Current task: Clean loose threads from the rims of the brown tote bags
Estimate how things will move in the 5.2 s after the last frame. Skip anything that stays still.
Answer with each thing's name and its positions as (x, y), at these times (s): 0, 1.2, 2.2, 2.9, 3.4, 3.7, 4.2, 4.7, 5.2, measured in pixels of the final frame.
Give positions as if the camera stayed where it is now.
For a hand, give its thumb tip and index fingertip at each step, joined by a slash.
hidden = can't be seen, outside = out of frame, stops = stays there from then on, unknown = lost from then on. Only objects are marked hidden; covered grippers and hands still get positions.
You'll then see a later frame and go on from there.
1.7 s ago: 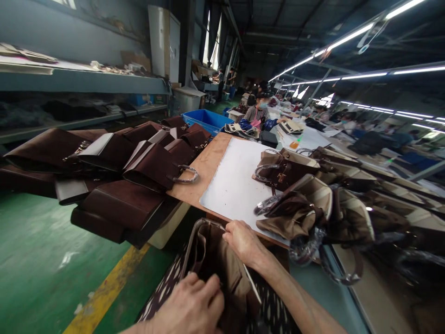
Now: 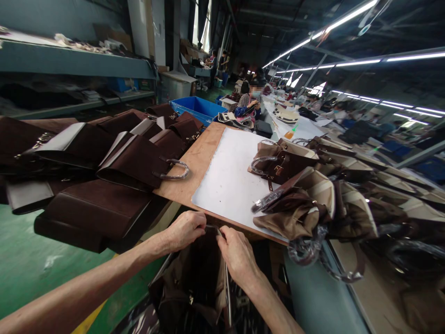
brown tote bag: (195, 283) (206, 279) (209, 279) (214, 281) stops
left hand: (203, 230)/(200, 235) (212, 230)/(217, 230) (212, 231)/(212, 238) (208, 228)/(217, 223) (211, 228)/(218, 230) (213, 228)/(218, 231) (214, 228)/(217, 233) (212, 226)/(215, 231) (209, 225)/(211, 228)
right hand: (221, 237)/(219, 239) (227, 231)/(217, 229) (226, 229)/(220, 232) (227, 231)/(222, 234) (228, 230)/(222, 233) (226, 230)/(222, 231) (227, 229)/(222, 231) (228, 229)/(223, 232) (225, 230)/(221, 234)

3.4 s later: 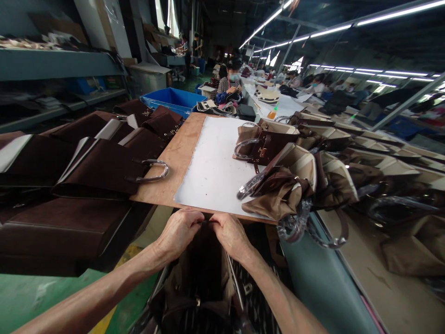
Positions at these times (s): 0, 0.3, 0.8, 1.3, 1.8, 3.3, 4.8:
brown tote bag: (198, 281) (199, 281) (200, 282) (203, 281) (201, 281) (182, 285) (175, 285)
left hand: (194, 226)/(202, 227) (196, 226)/(203, 228) (198, 225)/(202, 230) (197, 224)/(199, 228) (194, 223)/(196, 226) (145, 274)/(164, 247) (152, 242)/(153, 247)
right hand: (212, 224)/(208, 228) (211, 224)/(207, 227) (211, 224)/(208, 226) (213, 224)/(208, 227) (210, 225)/(206, 230) (201, 221)/(207, 226) (209, 246)/(219, 254)

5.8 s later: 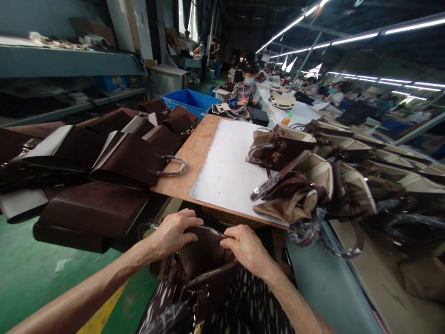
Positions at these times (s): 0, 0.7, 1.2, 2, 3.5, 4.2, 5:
brown tote bag: (203, 276) (204, 277) (199, 278) (188, 282) (181, 280) (194, 305) (190, 300)
left hand: (194, 235)/(204, 226) (199, 230)/(201, 230) (205, 232)/(210, 231) (208, 234)/(205, 242) (176, 246)/(158, 258) (186, 269)/(171, 280) (184, 259)/(172, 273)
right hand: (224, 243)/(235, 251) (224, 243)/(233, 251) (222, 244)/(229, 253) (217, 233)/(210, 235) (193, 232)/(198, 241) (192, 264)/(202, 266) (189, 257)/(192, 266)

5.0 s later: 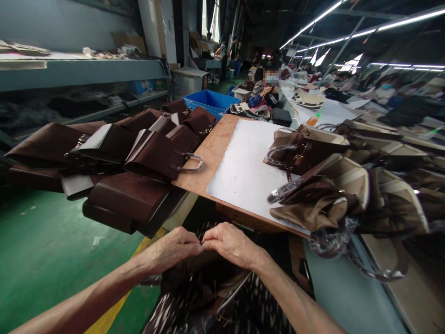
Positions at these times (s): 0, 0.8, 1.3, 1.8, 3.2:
brown tote bag: (205, 286) hidden hidden hidden (195, 280)

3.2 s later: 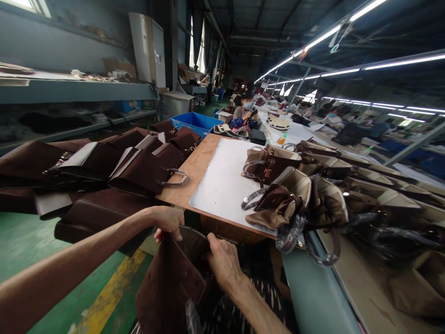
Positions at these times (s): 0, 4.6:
brown tote bag: (174, 283) (189, 275)
left hand: (176, 239)/(173, 242) (169, 251)/(171, 254)
right hand: (212, 253)/(209, 246) (230, 261)/(231, 266)

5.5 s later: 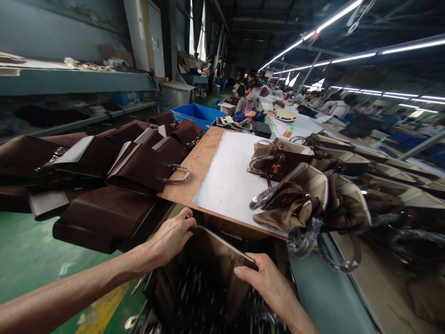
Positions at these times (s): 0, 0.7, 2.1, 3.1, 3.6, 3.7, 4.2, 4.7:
brown tote bag: (198, 278) (205, 279) (211, 272) (212, 272) (211, 271) (211, 271) (207, 272) (205, 271)
left hand: (188, 234)/(194, 234) (195, 233)/(198, 236) (211, 229)/(210, 236) (212, 229)/(212, 233) stops
right hand: (239, 271)/(240, 278) (241, 269)/(247, 276) (242, 247)/(240, 244) (239, 242)/(236, 246) (237, 240)/(235, 247) (237, 240)/(235, 248) (227, 235)/(223, 239) (226, 235)/(223, 241)

